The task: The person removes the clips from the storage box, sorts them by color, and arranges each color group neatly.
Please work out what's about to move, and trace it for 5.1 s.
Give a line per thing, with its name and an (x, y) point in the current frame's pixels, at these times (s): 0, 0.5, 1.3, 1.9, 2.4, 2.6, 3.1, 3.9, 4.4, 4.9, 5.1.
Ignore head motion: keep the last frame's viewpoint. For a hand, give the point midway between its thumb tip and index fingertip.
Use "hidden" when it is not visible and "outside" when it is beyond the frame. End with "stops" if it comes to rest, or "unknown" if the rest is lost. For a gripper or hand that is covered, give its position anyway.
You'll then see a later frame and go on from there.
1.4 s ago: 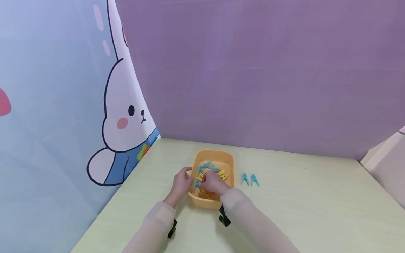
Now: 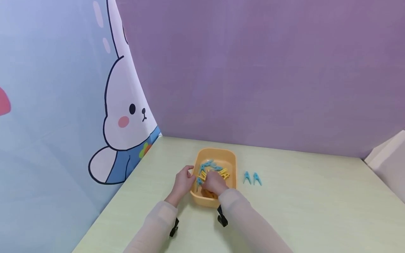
blue clothespin: (199, 183) (201, 180) (204, 176) (210, 174) (218, 170) (221, 169) (225, 167) (234, 164) (238, 163) (242, 163) (244, 163)
right hand: (202, 186) (204, 186) (209, 184) (216, 180) (224, 178) (226, 177) (228, 175) (238, 172) (242, 171) (246, 171) (248, 171)

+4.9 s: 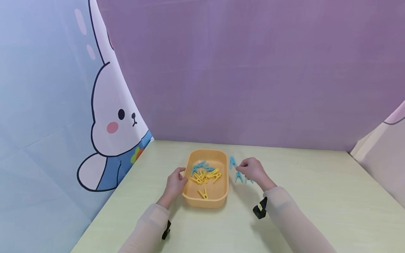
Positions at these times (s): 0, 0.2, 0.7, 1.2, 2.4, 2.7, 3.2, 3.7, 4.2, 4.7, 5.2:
blue clothespin: (232, 162) (234, 162) (239, 162) (244, 163) (253, 167) (255, 168) (257, 171) (259, 174) stops
right hand: (237, 170) (238, 170) (243, 170) (248, 171) (257, 175) (259, 176) (261, 178) (263, 181) stops

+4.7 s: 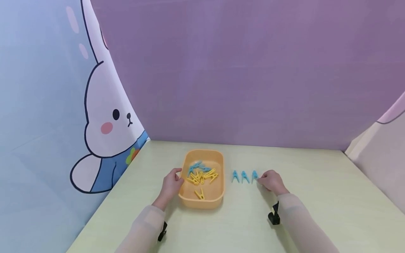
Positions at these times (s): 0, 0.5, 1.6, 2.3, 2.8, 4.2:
right hand: (260, 183) (259, 184) (260, 181) (254, 175) (248, 171) (229, 164)

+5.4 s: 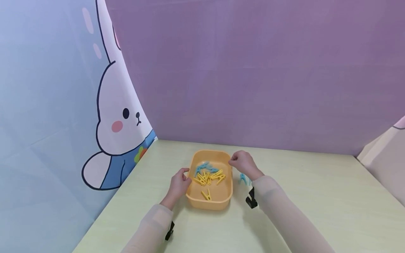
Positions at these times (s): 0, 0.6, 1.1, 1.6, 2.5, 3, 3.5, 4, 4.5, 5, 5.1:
right hand: (229, 163) (222, 159) (214, 156) (208, 156) (201, 160) (200, 163) (198, 166) (199, 169) stops

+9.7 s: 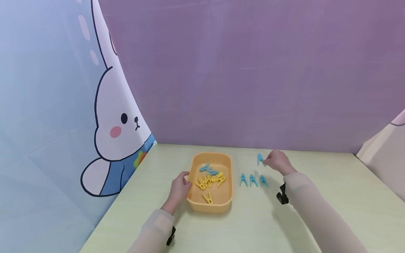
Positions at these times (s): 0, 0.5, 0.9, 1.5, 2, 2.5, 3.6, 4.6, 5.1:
blue clothespin: (260, 159) (265, 163) (270, 168) (272, 173) (273, 179) stops
right hand: (267, 164) (272, 168) (277, 173) (279, 179) (280, 184) (280, 185) (281, 179) (269, 168) (258, 165)

